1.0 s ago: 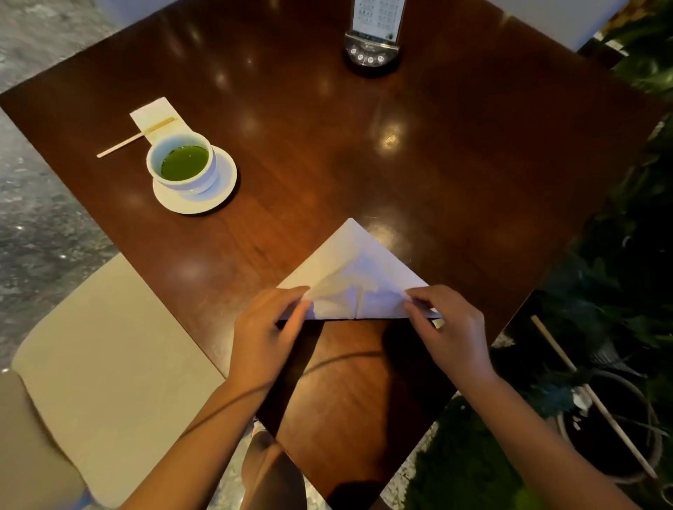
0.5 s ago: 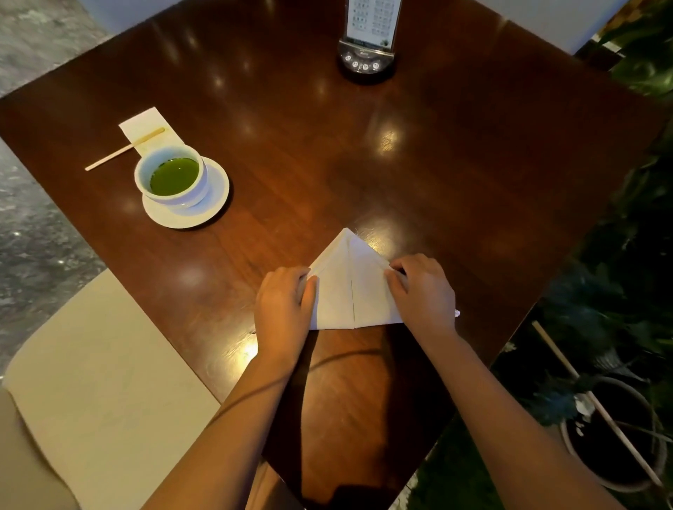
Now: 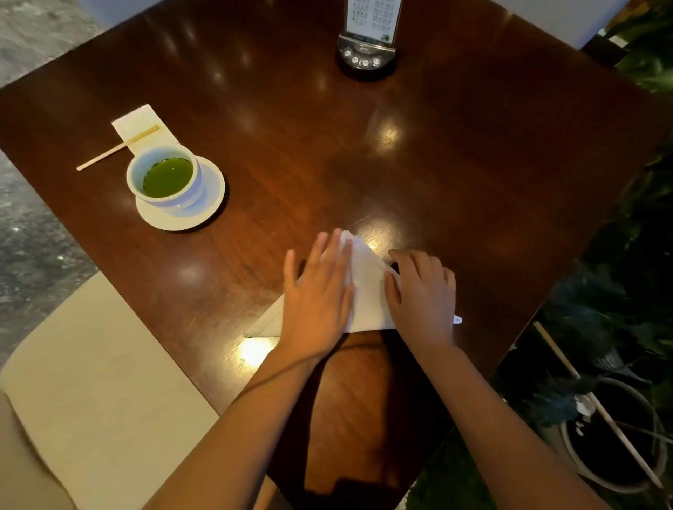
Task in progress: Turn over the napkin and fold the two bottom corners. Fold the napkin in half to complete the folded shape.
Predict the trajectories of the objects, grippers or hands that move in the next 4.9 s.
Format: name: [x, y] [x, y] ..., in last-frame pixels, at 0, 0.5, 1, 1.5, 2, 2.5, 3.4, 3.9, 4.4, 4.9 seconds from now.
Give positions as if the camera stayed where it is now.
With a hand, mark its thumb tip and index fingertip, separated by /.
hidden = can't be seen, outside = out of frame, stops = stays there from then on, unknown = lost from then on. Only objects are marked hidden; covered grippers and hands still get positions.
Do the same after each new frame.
white napkin: [355, 293] [359, 294] [359, 294] [359, 294] [359, 294] [354, 306] [343, 307] [334, 303] [331, 306] [330, 306]
left hand: [352, 277]/[345, 239] [360, 281]/[357, 248] [363, 280]/[356, 245] [335, 312]/[331, 276] [346, 304]/[333, 261] [335, 222]/[354, 257] [322, 220]/[349, 254] [343, 248]/[337, 252] [337, 249]/[336, 251] [330, 241]/[325, 226]
right hand: [391, 274]/[396, 257] [376, 302]/[388, 266] [382, 309]/[395, 271] [379, 311]/[394, 274] [380, 311]/[393, 273] [386, 320]/[396, 285] [392, 296]/[397, 279] [279, 347]/[275, 333] [285, 375]/[272, 353] [278, 387]/[280, 357]

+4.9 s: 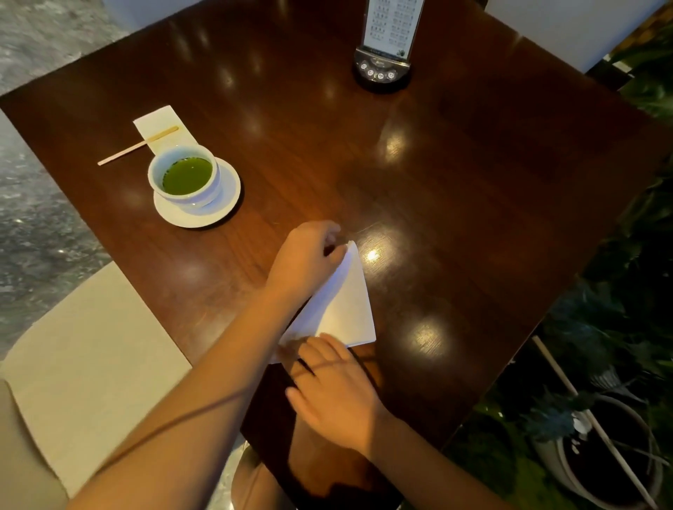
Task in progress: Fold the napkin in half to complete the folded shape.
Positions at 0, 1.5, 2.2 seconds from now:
white napkin: [340, 308] [333, 328] [294, 311]
left hand: [342, 245]/[338, 230] [331, 359]/[321, 318] [294, 344]/[290, 308]
right hand: [286, 384]/[288, 356] [348, 343]/[341, 311] [306, 332]/[304, 294]

